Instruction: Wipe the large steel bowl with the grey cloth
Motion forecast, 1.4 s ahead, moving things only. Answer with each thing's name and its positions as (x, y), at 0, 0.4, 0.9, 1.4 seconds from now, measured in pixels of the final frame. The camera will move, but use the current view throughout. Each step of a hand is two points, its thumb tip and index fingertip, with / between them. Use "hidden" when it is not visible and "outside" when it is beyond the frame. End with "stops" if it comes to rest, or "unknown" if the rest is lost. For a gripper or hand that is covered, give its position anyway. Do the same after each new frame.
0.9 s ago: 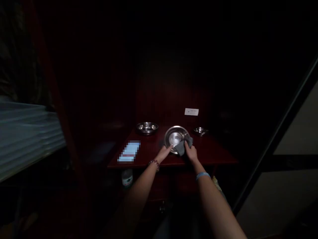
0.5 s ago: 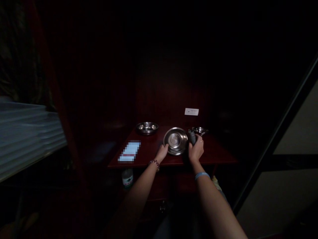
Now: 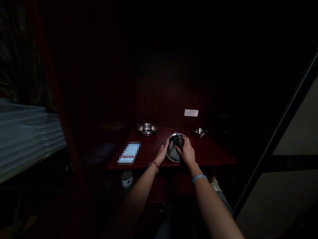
large steel bowl: (176, 147) (176, 145) (174, 141) (173, 141)
grey cloth: (176, 146) (177, 142) (168, 140) (172, 149)
left hand: (169, 140)/(173, 144) (166, 140)/(171, 145) (164, 139)/(168, 141) (162, 139)/(166, 143)
right hand: (178, 146)/(182, 136) (174, 148)/(177, 142) (167, 150)/(166, 145) (172, 156)/(171, 150)

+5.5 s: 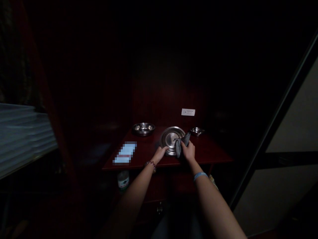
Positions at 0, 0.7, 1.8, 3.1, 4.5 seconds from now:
left hand: (169, 146)/(170, 145) (169, 146)/(171, 144) (175, 149)/(174, 144) (169, 144)/(170, 147) (171, 150)/(172, 137)

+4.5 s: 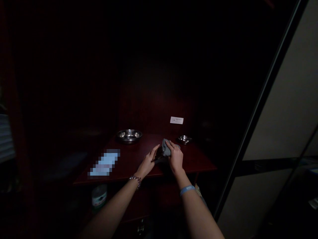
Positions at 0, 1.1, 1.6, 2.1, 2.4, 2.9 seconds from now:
large steel bowl: (161, 154) (161, 153) (160, 150) (159, 147) (157, 148) (159, 150)
grey cloth: (166, 148) (168, 149) (169, 155) (163, 158) (190, 148) (153, 158)
left hand: (157, 161)/(159, 146) (156, 159)/(159, 150) (155, 154)/(156, 152) (154, 153)/(155, 153) (153, 150)/(155, 152) (151, 148)/(156, 148)
right hand: (171, 154)/(166, 141) (171, 153)/(166, 144) (168, 151)/(168, 150) (164, 154)/(163, 154) (186, 148)/(191, 146) (155, 162)/(154, 152)

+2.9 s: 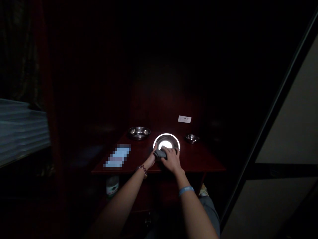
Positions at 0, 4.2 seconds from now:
grey cloth: (161, 154) (171, 146)
right hand: (163, 158)/(162, 148) (164, 153)/(169, 146)

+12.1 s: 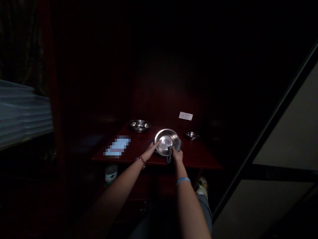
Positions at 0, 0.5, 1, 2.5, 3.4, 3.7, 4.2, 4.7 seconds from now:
grey cloth: (172, 151) (173, 150) (177, 145) (177, 145) (177, 144) (176, 144) (166, 152) (174, 149)
left hand: (161, 141)/(162, 139) (164, 149)/(165, 147) unknown
right hand: (173, 147)/(173, 148) (172, 148)/(174, 146) (174, 147)/(176, 145) (175, 146)/(177, 146) (173, 145)/(174, 143) (171, 145)/(175, 141) (168, 149)/(167, 149) (175, 144)/(177, 148)

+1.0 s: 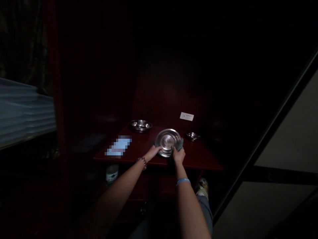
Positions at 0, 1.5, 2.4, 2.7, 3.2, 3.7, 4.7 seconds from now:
grey cloth: (178, 145) (178, 145) (178, 144) (176, 144) (166, 153) (175, 149) (172, 155)
right hand: (175, 147)/(177, 146) (176, 146)/(177, 146) (174, 145)/(175, 143) (172, 145)/(176, 141) (168, 149)/(167, 149) (176, 145)/(177, 148) (172, 148)/(175, 153)

